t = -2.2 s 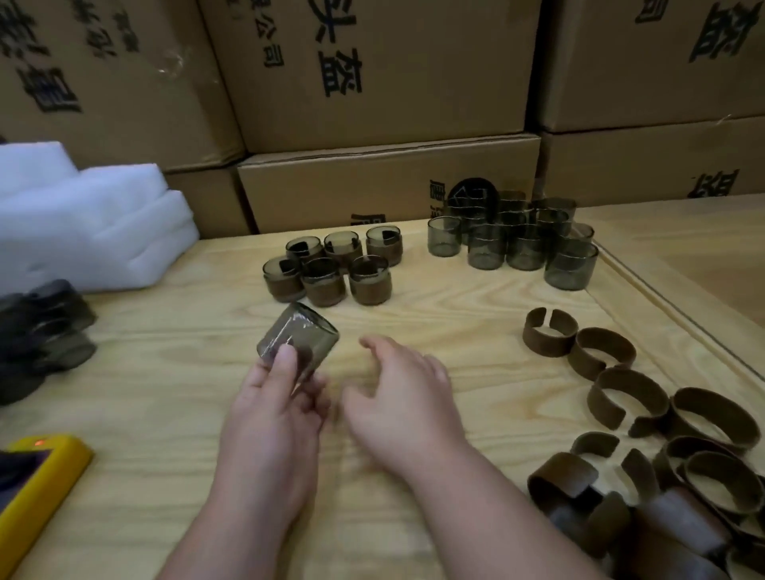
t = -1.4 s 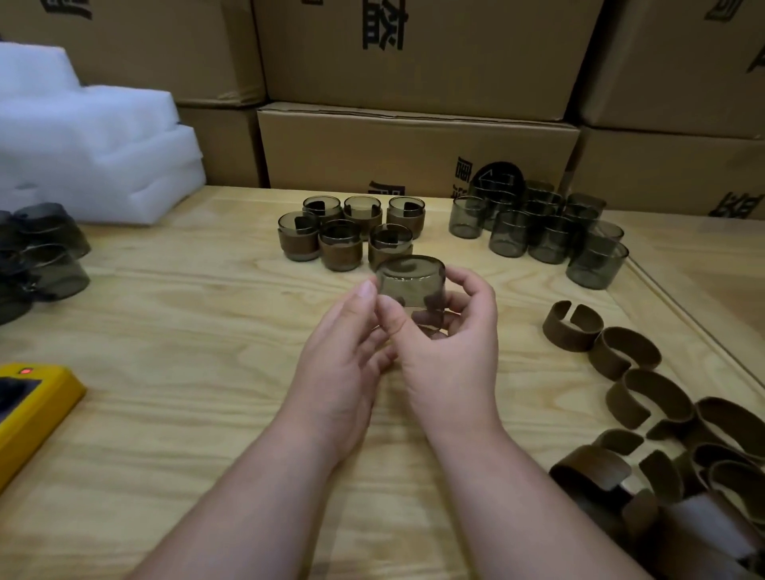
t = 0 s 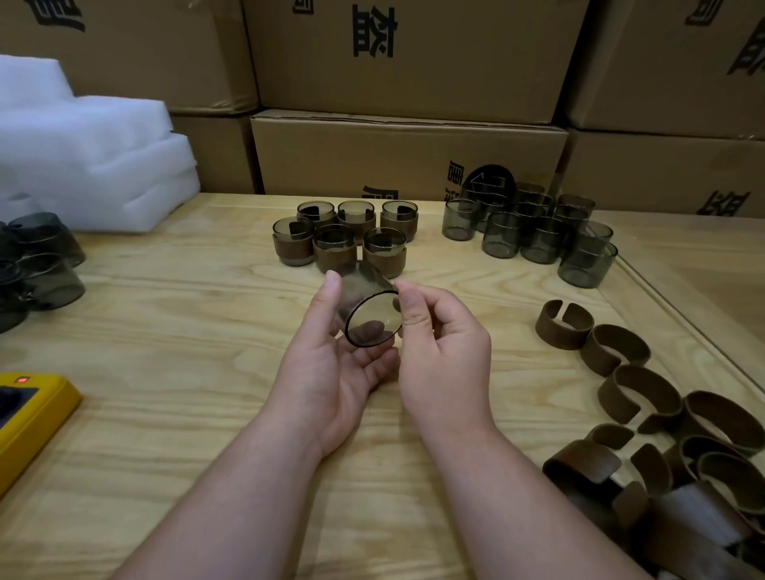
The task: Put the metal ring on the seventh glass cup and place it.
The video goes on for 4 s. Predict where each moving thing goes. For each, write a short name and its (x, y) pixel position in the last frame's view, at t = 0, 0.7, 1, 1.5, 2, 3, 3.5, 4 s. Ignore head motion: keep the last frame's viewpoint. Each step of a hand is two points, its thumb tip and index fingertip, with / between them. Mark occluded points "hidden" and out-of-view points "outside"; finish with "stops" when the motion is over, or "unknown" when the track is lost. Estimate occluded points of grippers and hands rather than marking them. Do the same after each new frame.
smoked glass cup: (367, 307) (363, 295) (350, 297) (376, 312) (347, 308) (420, 337) (376, 329) (369, 329)
left hand: (339, 277)/(380, 300) (325, 279)/(381, 303) (319, 280)/(376, 297) (357, 285)/(391, 299) (314, 291)/(379, 298) (418, 327)/(438, 326) (385, 298)/(382, 287) (343, 281)/(372, 288)
right hand: (405, 287)/(389, 290) (342, 324)/(383, 265) (375, 309)/(373, 270) (399, 286)/(407, 303) (360, 312)/(365, 280) (478, 291)/(446, 320) (407, 301)/(403, 302) (424, 297)/(409, 301)

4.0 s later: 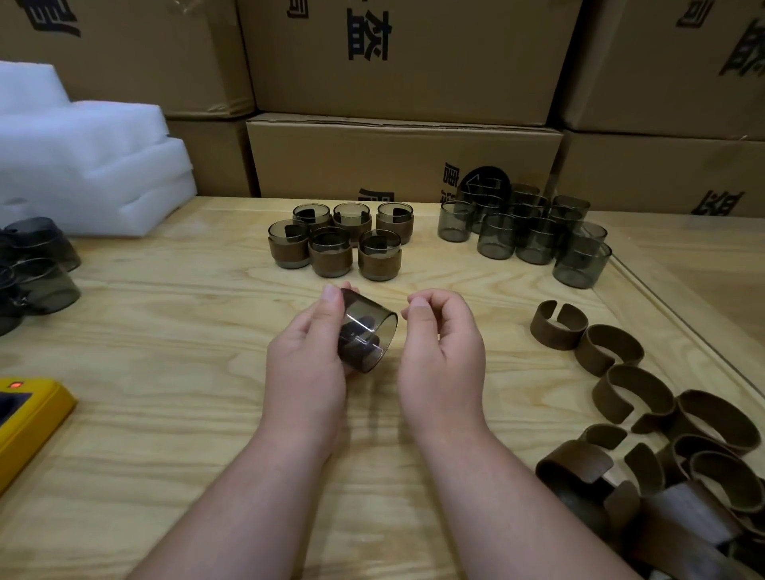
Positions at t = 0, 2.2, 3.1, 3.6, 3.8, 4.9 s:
smoked glass cup: (362, 331) (423, 367) (367, 357) (379, 344) stops
brown split metal ring: (586, 489) (415, 284) (346, 293) (352, 290) (363, 299) (359, 298)
left hand: (336, 284)/(366, 290) (390, 275)/(383, 247) (320, 299)/(306, 284) (338, 307)/(329, 285) (354, 315)/(345, 286) (353, 308)/(336, 278)
right hand: (417, 299)/(403, 302) (417, 301)/(401, 309) (388, 324)/(380, 323) (379, 307)/(402, 272) (377, 305)/(388, 270) (362, 317)/(377, 279)

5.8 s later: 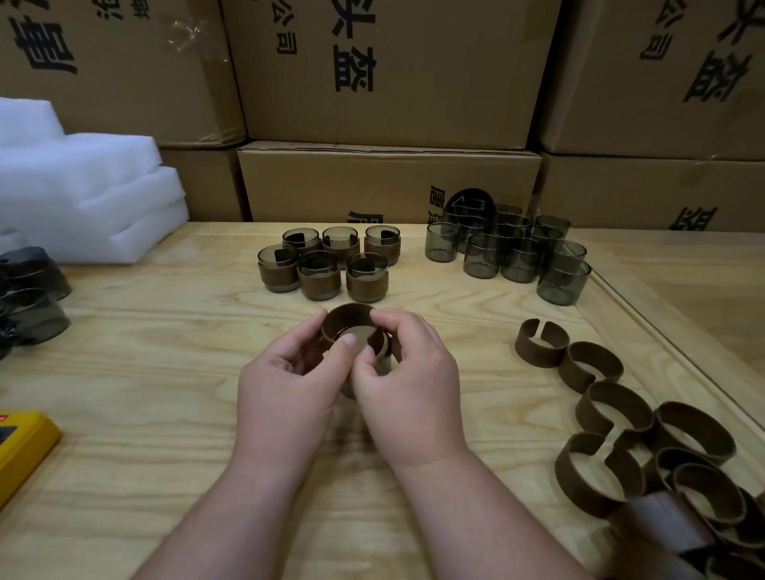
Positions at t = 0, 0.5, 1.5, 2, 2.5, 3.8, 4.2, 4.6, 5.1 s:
smoked glass cup: (363, 364) (360, 361) (354, 351) (321, 341) (355, 327) (349, 326) (354, 324) (344, 344) (351, 347)
brown split metal ring: (356, 330) (359, 332) (356, 328) (329, 321) (358, 324) (357, 319) (366, 326) (357, 357) (362, 359)
left hand: (351, 340)/(328, 310) (344, 346)/(334, 309) (330, 327)/(331, 310) (280, 304)/(328, 320) (331, 323)/(339, 320) (333, 323)/(337, 309) (333, 326)/(350, 330) (301, 302)/(361, 322) (308, 321)/(375, 357)
right hand: (365, 348)/(367, 314) (373, 352)/(373, 316) (353, 343)/(372, 299) (333, 336)/(353, 308) (384, 308)/(377, 315) (379, 316)/(365, 322) (397, 313)/(385, 331) (399, 307)/(369, 317) (405, 310)/(350, 329)

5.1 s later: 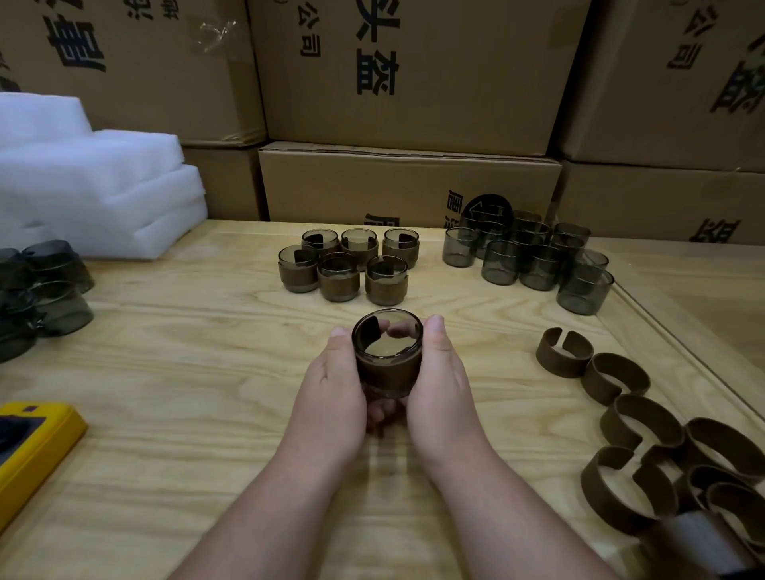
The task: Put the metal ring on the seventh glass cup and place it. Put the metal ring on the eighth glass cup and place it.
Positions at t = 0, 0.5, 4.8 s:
smoked glass cup: (387, 352) (386, 351) (436, 271)
brown split metal ring: (387, 364) (386, 364) (436, 277)
smoked glass cup: (585, 289) (585, 289) (387, 319)
left hand: (334, 323)/(401, 362) (330, 324)/(392, 366) (359, 295)/(344, 277)
right hand: (432, 316)/(375, 333) (430, 319)/(379, 331) (414, 346)/(402, 338)

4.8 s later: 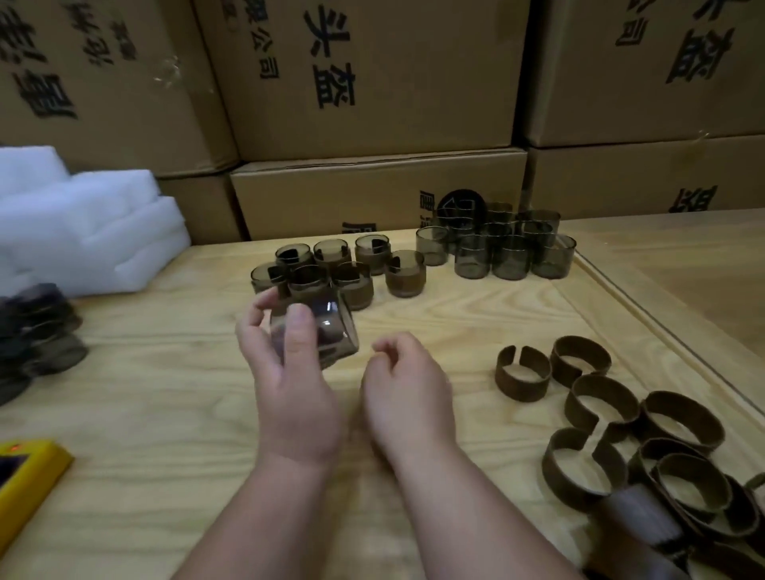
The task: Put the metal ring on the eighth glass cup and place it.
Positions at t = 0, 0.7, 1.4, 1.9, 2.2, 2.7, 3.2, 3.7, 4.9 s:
smoked glass cup: (316, 330) (364, 328) (349, 327) (351, 330) (352, 335) (344, 345) (351, 333) (356, 336) (365, 314)
left hand: (296, 310)/(287, 293) (357, 323)/(370, 320) (329, 311)/(379, 327) (357, 316)/(371, 325) (359, 327)/(377, 325) (312, 311)/(354, 313) (337, 313)/(372, 323) (328, 308)/(380, 318) (352, 319)/(366, 310)
right hand: (375, 350)/(366, 343) (365, 323)/(380, 287) (340, 339)/(322, 336) (350, 337)/(363, 333) (351, 328)/(369, 322) (329, 349)/(356, 304) (341, 331)/(376, 322) (389, 306)/(375, 335) (371, 328)/(386, 312)

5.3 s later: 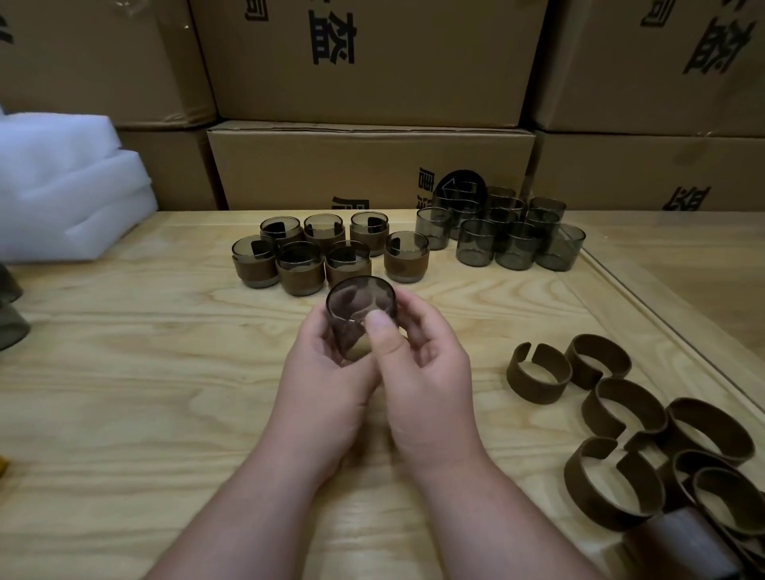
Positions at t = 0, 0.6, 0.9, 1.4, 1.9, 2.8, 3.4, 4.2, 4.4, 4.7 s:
smoked glass cup: (361, 316) (392, 338) (393, 342) (353, 314) (401, 332) (399, 332) (367, 350) (330, 357) (314, 379) (302, 378)
left hand: (404, 347)/(376, 300) (387, 362)/(398, 302) (401, 377)/(396, 305) (390, 343)/(341, 290) (398, 363)/(391, 305) (412, 360)/(383, 292) (343, 313)/(366, 291) (261, 305)/(344, 310) (251, 306)/(332, 304) (249, 312)/(334, 300)
right hand: (370, 321)/(382, 290) (359, 324)/(404, 312) (425, 299)/(409, 319) (361, 339)/(373, 296) (355, 326)/(396, 295) (452, 301)/(400, 312) (373, 312)/(373, 310) (340, 367)/(327, 312) (325, 383)/(309, 320) (306, 387)/(291, 324)

